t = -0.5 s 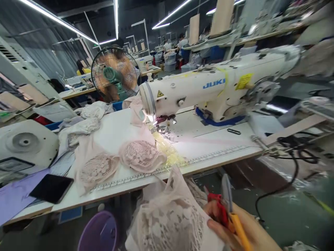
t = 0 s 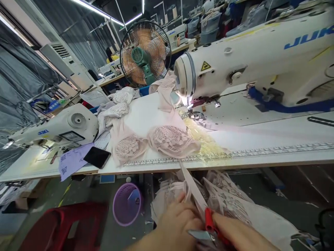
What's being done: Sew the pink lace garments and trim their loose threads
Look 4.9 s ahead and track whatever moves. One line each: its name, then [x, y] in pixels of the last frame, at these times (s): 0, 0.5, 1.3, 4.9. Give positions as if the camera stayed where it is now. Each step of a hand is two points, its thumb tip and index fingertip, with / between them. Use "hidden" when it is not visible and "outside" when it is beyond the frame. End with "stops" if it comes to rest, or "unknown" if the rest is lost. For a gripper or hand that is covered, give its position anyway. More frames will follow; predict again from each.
scissors with red and orange handles: [264, 214] [240, 208] [212, 194] hidden
pink lace bra piece: [190, 206] [193, 228] [228, 232] outside
left hand: [204, 238]/[211, 230] [166, 211]/[163, 219] [215, 209]/[204, 214] outside/[225, 238]

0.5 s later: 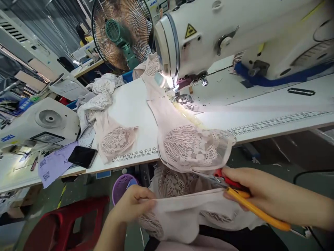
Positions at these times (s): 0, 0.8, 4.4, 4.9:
scissors with red and orange handles: [227, 185] [202, 178] hidden hidden
pink lace bra piece: [185, 213] [218, 212] [218, 233] [209, 210]
left hand: [158, 202]/[156, 209] [205, 194]/[194, 198] [224, 232]/[215, 216] [182, 202]/[179, 198]
right hand: [222, 189]/[237, 191] [209, 186]/[218, 183] unknown

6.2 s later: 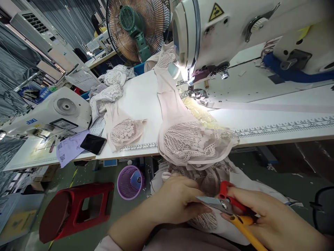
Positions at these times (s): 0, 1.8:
scissors with red and orange handles: [228, 207] [241, 197]
pink lace bra piece: [209, 220] [203, 210]
left hand: [214, 212]/[206, 208] [177, 178]/[174, 182]
right hand: [230, 216]/[244, 216] [229, 211]/[234, 211]

